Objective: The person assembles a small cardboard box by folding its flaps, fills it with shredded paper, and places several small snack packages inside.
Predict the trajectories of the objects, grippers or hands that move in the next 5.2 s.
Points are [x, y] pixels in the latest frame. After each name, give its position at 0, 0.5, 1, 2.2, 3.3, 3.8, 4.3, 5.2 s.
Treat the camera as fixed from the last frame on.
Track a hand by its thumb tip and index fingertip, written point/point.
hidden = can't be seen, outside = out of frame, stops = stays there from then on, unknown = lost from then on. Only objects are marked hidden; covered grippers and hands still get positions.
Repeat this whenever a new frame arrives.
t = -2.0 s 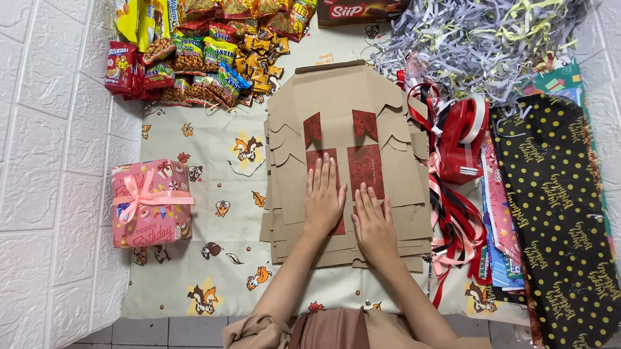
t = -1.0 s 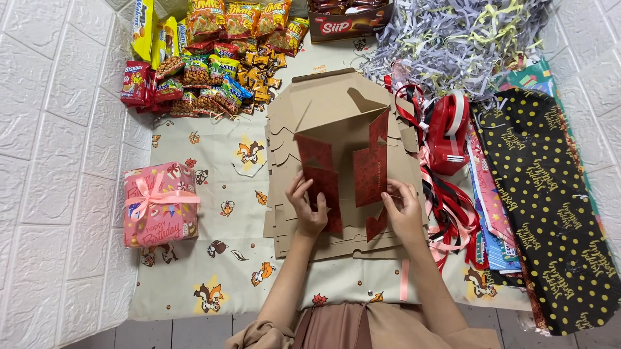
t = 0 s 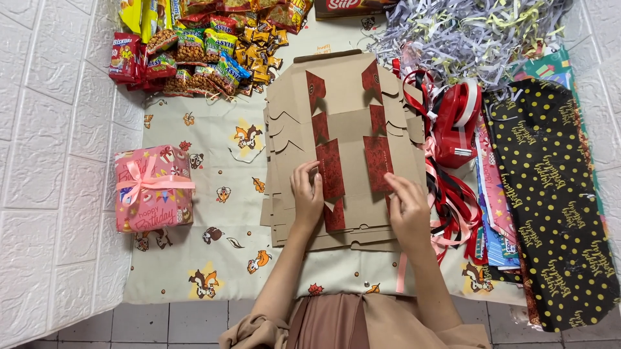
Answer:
small cardboard box with red flaps: [349, 160] [347, 157] [346, 161] [345, 162] [350, 154] [349, 151] [347, 152] [323, 177]
left hand: [317, 174]/[319, 164] [305, 172]/[309, 162] [300, 177]/[300, 168] [302, 177]/[302, 183] [320, 180]/[319, 188] [327, 177]/[319, 162] [308, 182]/[308, 167] [351, 164]/[362, 143]
right hand: [395, 194]/[384, 177] [314, 239]/[327, 181] [317, 228]/[332, 176] [318, 197]/[311, 196] [328, 183]/[328, 190] [380, 174]/[387, 153] [395, 177]/[392, 165] [385, 175]/[375, 166]

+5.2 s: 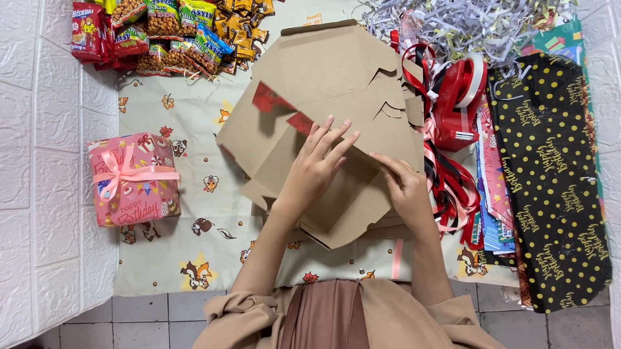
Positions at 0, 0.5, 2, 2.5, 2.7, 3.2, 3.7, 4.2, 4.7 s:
small cardboard box with red flaps: [315, 170] [314, 185] [298, 187] [324, 133] [337, 137] [330, 145] [321, 139] [321, 138] [327, 143]
left hand: [345, 154]/[357, 133] [318, 155]/[331, 149] [323, 164]/[335, 164] [264, 191]/[287, 190] [271, 170]/[257, 141] [297, 175]/[279, 161] [294, 179]/[289, 175] [283, 182]/[290, 170] [290, 181]/[284, 154]
right hand: [382, 167]/[372, 157] [377, 169]/[370, 161] [355, 174]/[357, 158] [402, 159]/[397, 136] [400, 164]/[402, 140] [347, 139]/[342, 133] [292, 122]/[279, 116] [281, 126]/[279, 123] [293, 147]/[289, 138]

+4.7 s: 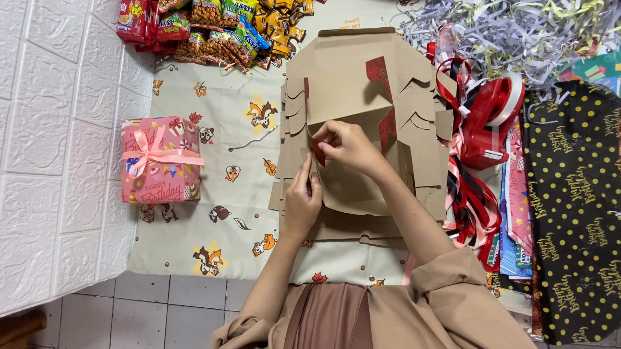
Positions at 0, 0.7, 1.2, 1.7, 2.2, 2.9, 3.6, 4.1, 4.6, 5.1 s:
small cardboard box with red flaps: [354, 145] [359, 147] [367, 145] [363, 148] [362, 152] [345, 170] stops
left hand: [314, 178]/[311, 151] [314, 177]/[303, 147] [322, 176]/[316, 145] [332, 170]/[331, 166] [343, 160]/[347, 157] [377, 140]/[377, 135] [380, 140]/[380, 143] [379, 135]/[382, 135] stops
right hand: [320, 145]/[317, 136] [321, 167]/[320, 157] [339, 175]/[337, 172] [413, 147]/[415, 130] [419, 161]/[414, 148] [402, 159]/[393, 147] [400, 159]/[393, 146] [401, 159]/[392, 151] [406, 155]/[398, 144] [399, 158]/[391, 149]

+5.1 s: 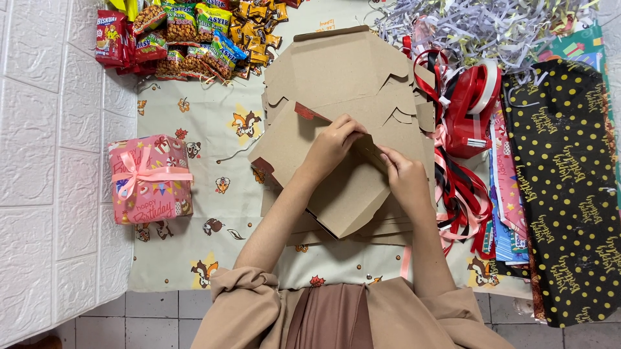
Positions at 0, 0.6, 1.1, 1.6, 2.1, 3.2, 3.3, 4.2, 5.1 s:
small cardboard box with red flaps: [328, 174] [329, 175] [329, 175] [329, 176] [330, 176] [331, 175] [331, 174] [335, 174] [348, 140]
left hand: [361, 134]/[364, 134] [361, 134]/[362, 134] [362, 136]/[362, 135] [364, 140]/[366, 135] [360, 148]/[360, 139] [364, 143]/[366, 143] [365, 144]/[365, 144] [371, 156]/[381, 144] [307, 149]/[301, 129]
right hand: [384, 155]/[375, 147] [384, 156]/[375, 148] [385, 156]/[376, 149] [384, 158]/[376, 150] [385, 159]/[376, 150] [386, 156]/[376, 148] [385, 155]/[376, 148] [390, 159]/[386, 153] [393, 141]/[395, 124]

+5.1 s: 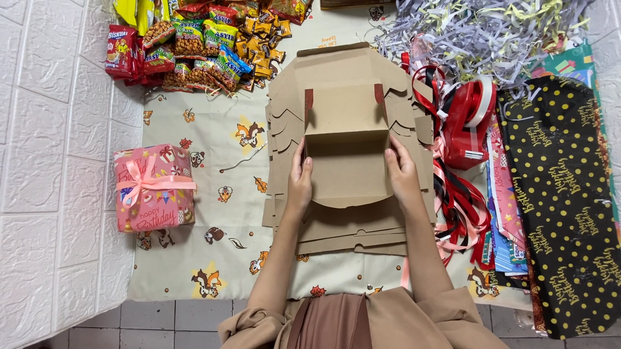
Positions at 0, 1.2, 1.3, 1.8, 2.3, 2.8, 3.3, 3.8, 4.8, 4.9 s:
small cardboard box with red flaps: [347, 150] [354, 133] stops
handful of shredded paper: hidden [514, 11] [514, 11] outside [480, 35] [354, 146] [323, 132] [315, 138] [327, 145] [329, 144]
left hand: [308, 158]/[302, 139] [285, 155]/[285, 143] [287, 157]/[291, 147] [305, 135]/[314, 127] [364, 158]/[343, 119] [346, 143]/[351, 145] [317, 152]/[315, 138] [309, 151]/[288, 134] [338, 145]/[325, 127] [343, 145]/[331, 128]
right hand: [391, 151]/[393, 135] [486, 42]/[507, 6] [475, 57]/[491, 26] outside [501, 54]/[502, 16] [349, 186]/[347, 130] [432, 104]/[428, 55] [564, 6]/outside [457, 65]/[454, 60] outside

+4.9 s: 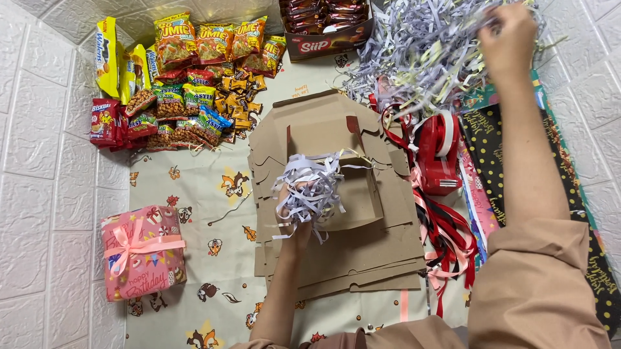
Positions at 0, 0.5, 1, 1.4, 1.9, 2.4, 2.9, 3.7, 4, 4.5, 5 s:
small cardboard box with red flaps: [338, 174] [338, 174] [338, 174] [338, 174] [338, 174] [338, 174] [338, 174] [338, 174] [327, 174] [324, 182] [324, 184]
handful of shredded paper: [310, 189] [325, 179] [334, 198] [333, 192] [339, 195] [332, 198] [334, 193] [334, 192] [333, 192] [327, 202] [326, 204]
left hand: [323, 189]/[310, 173] [335, 202]/[316, 176] [315, 210]/[334, 197] [331, 208]/[320, 191] [330, 198]/[337, 169] [336, 203]/[349, 197] [332, 207]/[329, 210] [332, 246]/[334, 221] [341, 232]/[335, 229] [333, 209]/[329, 208] [293, 210]/[280, 184]
right hand: [484, 28]/[486, 20] [416, 153]/[404, 141] [387, 209]/[374, 203] [346, 203]/[339, 192] [366, 195]/[354, 195] [367, 188]/[373, 156] [333, 208]/[331, 202] [387, 174]/[384, 143] [371, 173]/[367, 160] [358, 184]/[353, 181] [330, 225]/[317, 215]

